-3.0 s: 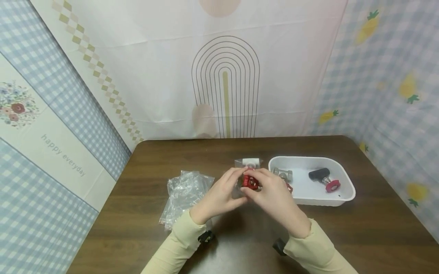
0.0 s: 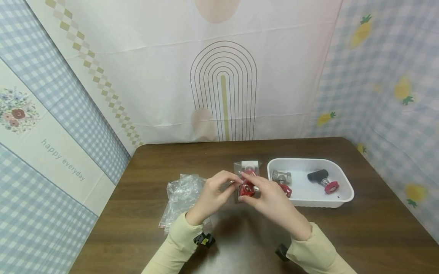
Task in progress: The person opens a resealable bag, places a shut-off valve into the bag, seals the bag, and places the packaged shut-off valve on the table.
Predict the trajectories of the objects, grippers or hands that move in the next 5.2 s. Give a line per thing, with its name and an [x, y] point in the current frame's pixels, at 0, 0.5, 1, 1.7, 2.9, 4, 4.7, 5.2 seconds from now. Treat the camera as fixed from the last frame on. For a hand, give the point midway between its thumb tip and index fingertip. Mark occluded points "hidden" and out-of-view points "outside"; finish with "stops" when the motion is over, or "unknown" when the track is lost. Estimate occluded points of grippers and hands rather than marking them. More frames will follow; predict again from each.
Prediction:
small brass shut-off valve with red handwheel: [246, 190] [246, 186] [246, 181] [242, 180] [237, 190] [236, 190] [238, 194] [243, 202]
small clear resealable bag: [237, 192] [236, 189] [238, 185] [238, 181] [236, 191] [236, 189] [238, 188] [241, 195]
right hand: [241, 186] [243, 185] [244, 179] [241, 177] [234, 187] [238, 193] [242, 185] [246, 187]

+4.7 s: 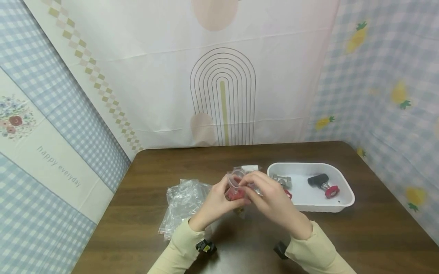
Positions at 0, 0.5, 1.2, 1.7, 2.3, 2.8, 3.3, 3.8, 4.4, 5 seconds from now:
small brass shut-off valve with red handwheel: [237, 199] [243, 206] [245, 206] [248, 207] [245, 207] [242, 211] [242, 209] stops
small clear resealable bag: [237, 193] [241, 199] [244, 202] [246, 202] [245, 201] [242, 204] stops
left hand: [247, 190] [241, 185] [236, 185] [238, 190] [238, 187] [236, 192] [239, 193] [235, 191] stops
right hand: [241, 188] [245, 191] [249, 190] [252, 189] [258, 192] [253, 191] [241, 192] [236, 188] [241, 189] [240, 190]

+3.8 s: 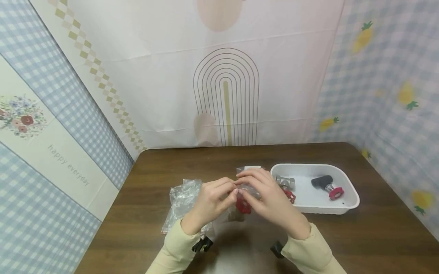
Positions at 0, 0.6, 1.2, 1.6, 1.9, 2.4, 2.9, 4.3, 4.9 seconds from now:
left hand: [238, 191] [240, 191] [240, 191] [236, 191] [238, 195] [239, 200] [237, 198] [234, 196] [237, 201]
right hand: [239, 189] [244, 190] [243, 190] [240, 194] [240, 195] [245, 202] [244, 201] [242, 198] [239, 202]

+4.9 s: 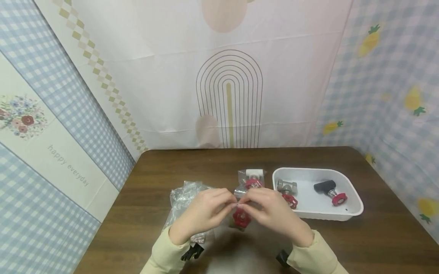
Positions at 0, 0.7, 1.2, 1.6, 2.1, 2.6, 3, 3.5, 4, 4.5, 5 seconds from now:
right hand: [240, 207] [240, 207] [238, 203] [237, 204] [241, 204] [246, 204] [248, 206] [256, 210] [261, 214] [246, 207] [251, 208]

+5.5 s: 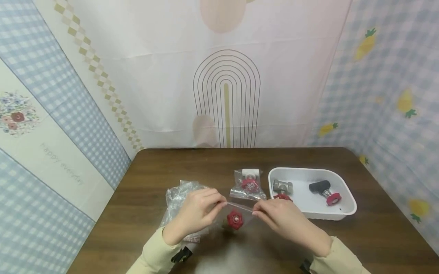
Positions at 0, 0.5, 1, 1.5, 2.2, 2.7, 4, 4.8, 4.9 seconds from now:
small brass shut-off valve with red handwheel: [234, 221] [225, 200] [223, 179] [224, 189] [227, 181] [228, 175] stops
small clear resealable bag: [237, 216] [226, 194] [223, 178] [224, 190] [226, 181] [227, 176] stops
large clear resealable bag: [183, 205] [183, 205] [183, 205] [183, 205] [183, 205] [183, 205] [183, 205] [202, 201] [202, 200]
left hand: [228, 202] [216, 180] [214, 169] [216, 200] [228, 189] [230, 181] [195, 182] [194, 224] [194, 222]
right hand: [255, 211] [242, 186] [235, 176] [234, 201] [230, 194] [231, 190] [231, 190] [212, 216] [212, 216]

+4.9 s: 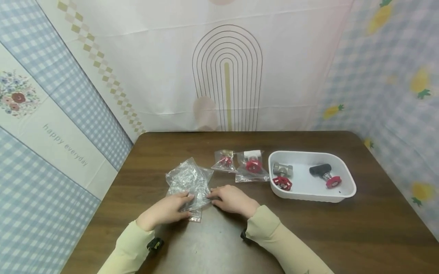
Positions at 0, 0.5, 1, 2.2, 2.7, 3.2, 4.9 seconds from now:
large clear resealable bag: [190, 184] [188, 183] [197, 169] [217, 155] [232, 156] [236, 161] [240, 170]
left hand: [193, 204] [190, 200] [197, 164] [249, 170] [207, 138] [217, 139] [209, 146]
right hand: [211, 198] [213, 188] [219, 163] unknown

